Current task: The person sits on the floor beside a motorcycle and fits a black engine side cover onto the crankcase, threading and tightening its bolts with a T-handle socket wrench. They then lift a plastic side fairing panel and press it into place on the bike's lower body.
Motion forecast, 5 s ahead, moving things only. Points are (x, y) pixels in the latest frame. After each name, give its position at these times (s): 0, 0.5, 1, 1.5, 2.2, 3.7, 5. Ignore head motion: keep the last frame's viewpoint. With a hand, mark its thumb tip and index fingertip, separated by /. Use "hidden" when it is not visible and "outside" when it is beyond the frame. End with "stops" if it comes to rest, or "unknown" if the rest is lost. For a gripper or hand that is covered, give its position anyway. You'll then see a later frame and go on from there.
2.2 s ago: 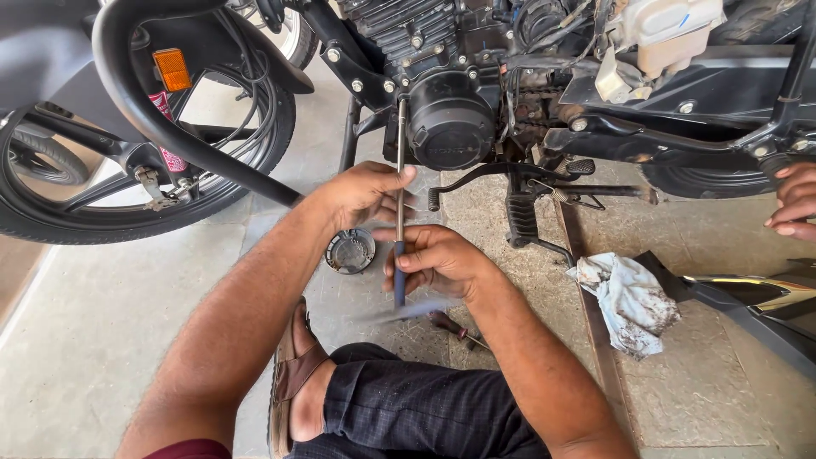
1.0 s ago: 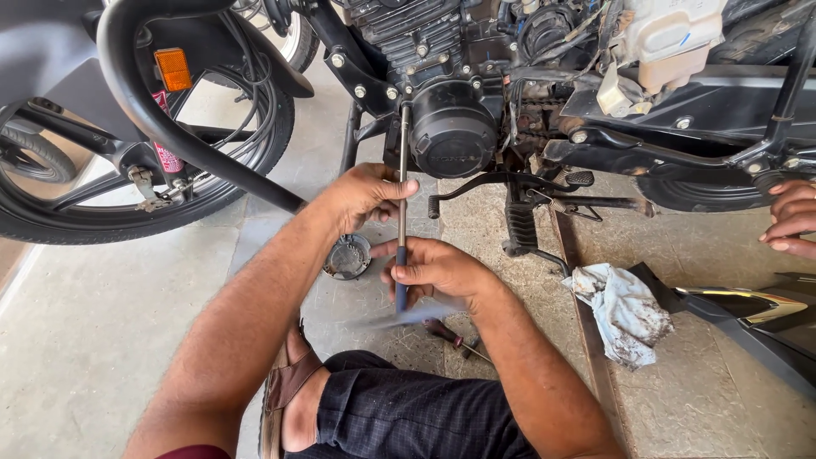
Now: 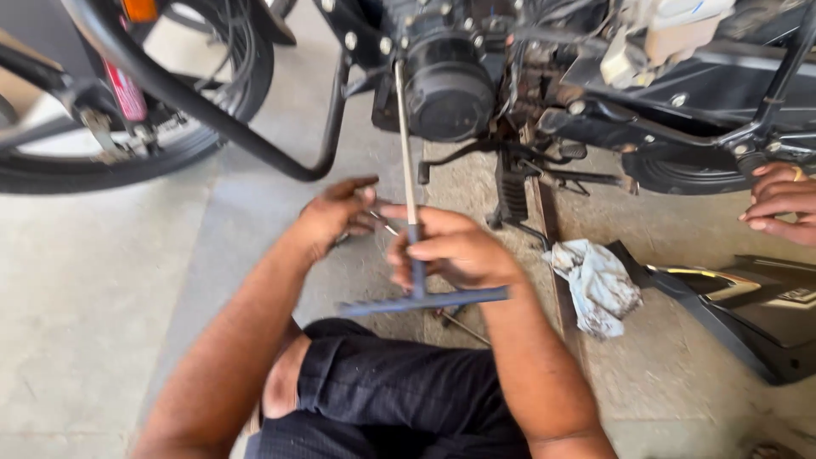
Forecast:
T-handle socket wrench with blue grip: (412, 214) (460, 299) (451, 290) (474, 260) (478, 270) (444, 258) (413, 255)
left hand: (375, 193)/(378, 184) (407, 249)/(408, 239) (424, 252)/(424, 249) (422, 151)/(424, 145) (434, 131)/(436, 129) (408, 138)/(413, 130) (421, 168)/(421, 153)
right hand: (416, 249)/(387, 214) (484, 331)/(472, 305) (463, 316)/(450, 298) (489, 293)/(473, 275) (492, 304)/(474, 283) (443, 277)/(441, 248) (416, 285)/(392, 250)

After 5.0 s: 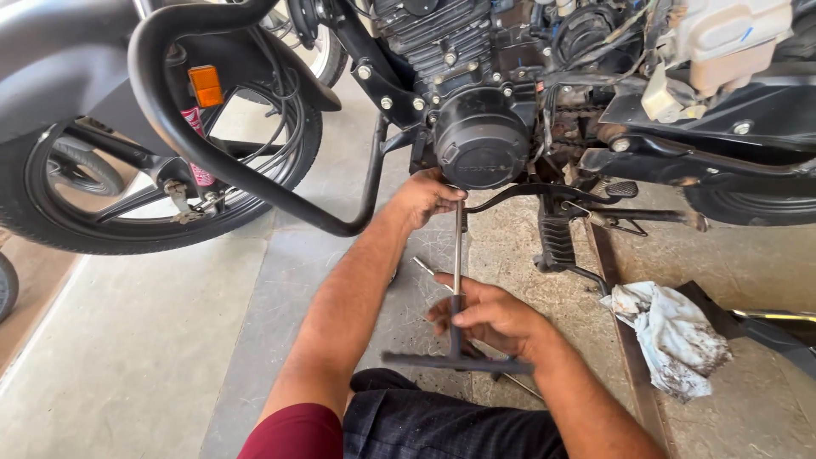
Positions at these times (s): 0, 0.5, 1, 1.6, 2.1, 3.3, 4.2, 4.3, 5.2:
T-handle socket wrench with blue grip: (456, 283) (469, 276) (468, 276) (471, 276) (474, 278) (469, 277) (459, 278) (457, 278) (481, 279)
left hand: (463, 193)/(463, 178) (474, 187)/(475, 178) (474, 186)/(477, 180) (483, 188)/(479, 174) (485, 194)/(480, 183) (474, 191)/(478, 182) (459, 196)/(454, 176) (439, 221)/(432, 200) (377, 311)/(408, 294)
right hand: (459, 317)/(434, 279) (464, 310)/(441, 288) (464, 308)/(444, 286) (464, 303)/(450, 283) (464, 306)/(452, 292) (465, 303)/(445, 277) (449, 302)/(438, 276) (450, 300)/(440, 270) (483, 352)/(480, 345)

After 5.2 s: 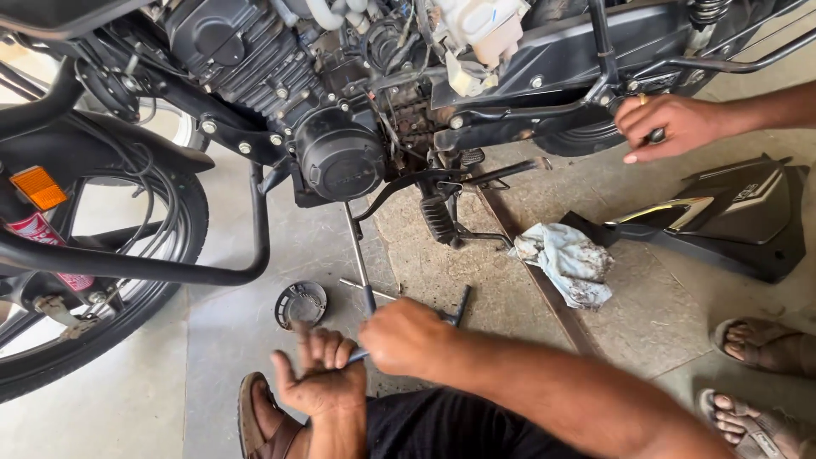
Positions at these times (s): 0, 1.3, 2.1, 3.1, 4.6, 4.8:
T-handle socket wrench with blue grip: (366, 283) (316, 270) (313, 246) (290, 267) (271, 275) (271, 276)
left hand: (276, 349)/(303, 322) (316, 265)/(330, 242) (270, 300)/(304, 246) (351, 316)/(321, 277) (224, 352)/(254, 310) (224, 350)/(265, 324)
right hand: (389, 347)/(386, 341) (344, 339)/(336, 284) (344, 319)/(342, 273) (334, 286)/(327, 293) (343, 348)/(294, 338) (340, 361)/(293, 347)

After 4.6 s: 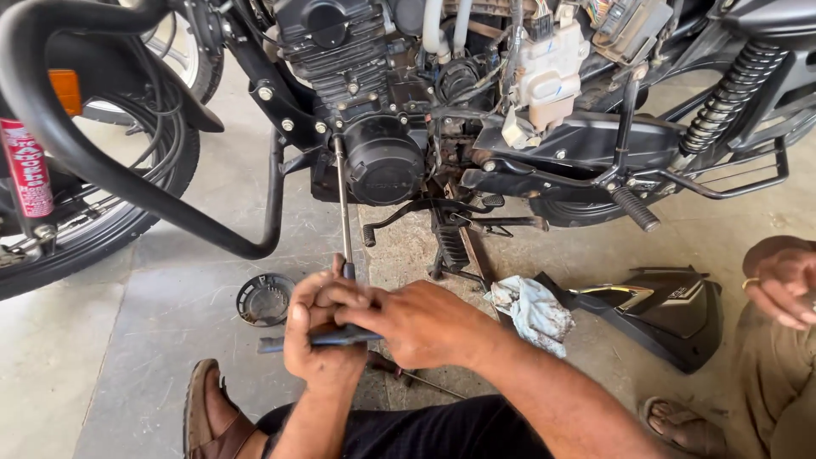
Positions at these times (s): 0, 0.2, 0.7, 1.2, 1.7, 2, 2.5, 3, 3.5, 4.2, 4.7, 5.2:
T-handle socket wrench with blue grip: (347, 249) (341, 247) (367, 255) (392, 261) (428, 240) (438, 232) (445, 230) (431, 228) (416, 228) (452, 241) (491, 252) (512, 365)
left hand: (295, 309)/(326, 276) (296, 307)/(336, 292) (362, 301)/(355, 241) (418, 337)/(397, 258) (438, 299)/(426, 237) (488, 317)/(440, 225) (447, 242)/(462, 229) (447, 239)/(461, 210) (442, 234)/(458, 205) (374, 288)/(412, 273) (454, 293)/(454, 233) (340, 349)/(335, 334)
right hand: (389, 336)/(344, 315) (384, 348)/(342, 323) (375, 343)/(373, 305) (429, 332)/(415, 271) (451, 310)/(443, 248) (441, 289)/(445, 258) (517, 280)/(416, 305) (506, 407)/(468, 380) (502, 397)/(496, 362) (432, 297)/(460, 254) (454, 312)/(454, 299) (537, 407)/(533, 401)

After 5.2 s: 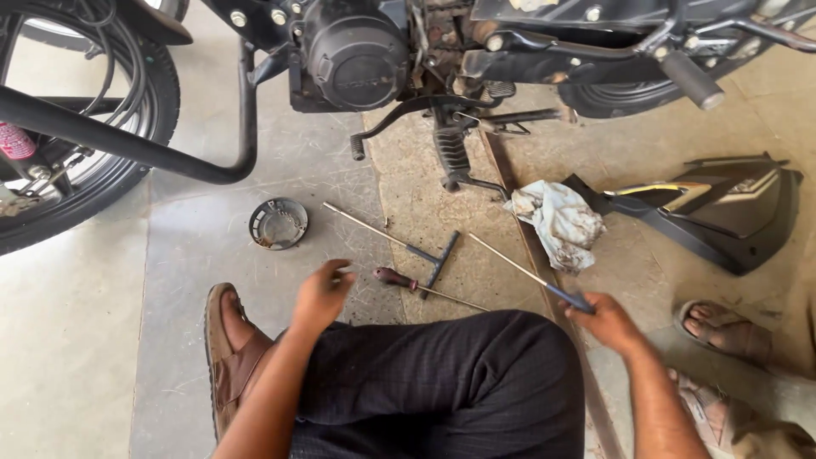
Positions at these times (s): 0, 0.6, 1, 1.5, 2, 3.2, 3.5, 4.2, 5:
T-handle socket wrench with blue grip: (535, 277) (526, 286) (613, 253) stops
small metal bolt: (386, 223) (388, 206) (390, 192) (392, 171) hidden hidden hidden hidden hidden
left hand: (350, 275)/(345, 260) (386, 223)/(386, 223) (416, 235)/(410, 231) (400, 162)/(394, 150) (429, 75)/(430, 46) (448, 41)/(441, 10) (441, 28)/(439, 11) (438, 28)/(439, 12) (384, 88)/outside
right hand: (566, 313)/(562, 307) (576, 337)/(558, 307) (484, 262)/(475, 248) (421, 184)/(413, 180) (454, 176)/(453, 165) (420, 72)/(422, 67) (422, 69)/(418, 66) (416, 76)/(419, 69) (418, 65)/(423, 56)

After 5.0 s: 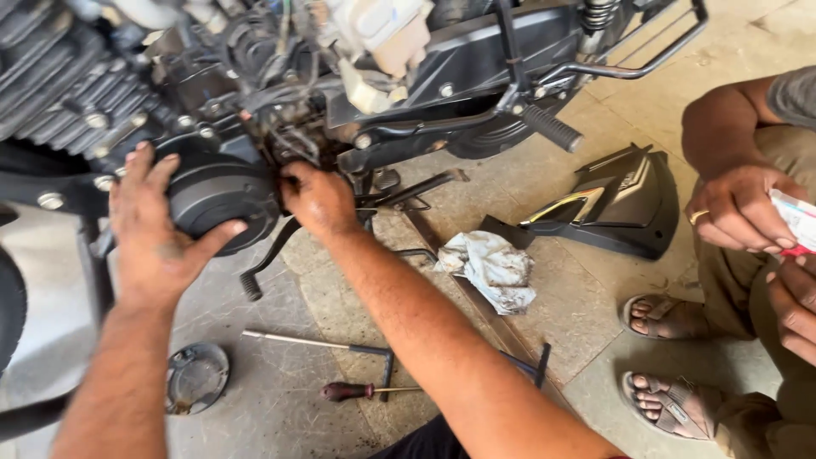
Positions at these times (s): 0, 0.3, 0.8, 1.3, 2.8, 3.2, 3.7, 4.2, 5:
T-handle socket wrench with blue grip: (513, 361) (513, 361) (465, 346) (494, 338) (332, 392) (332, 402) (342, 423) (340, 404) (310, 405)
left hand: (242, 232)/(170, 158) (225, 238)/(135, 169) (265, 455)/(220, 434) (275, 451)/(253, 424) (318, 273)/(299, 240) (323, 290)/(312, 252) (355, 321)/(363, 305) (357, 330)/(367, 298) (367, 327)/(376, 283)
right hand: (280, 183)/(283, 171) (274, 181)/(277, 169) (490, 343)/(504, 328) (535, 322)/(523, 329) (367, 369)/(370, 322) (356, 374)/(358, 329) (408, 454)/outside (405, 371)/(396, 396) (459, 387)/(446, 403)

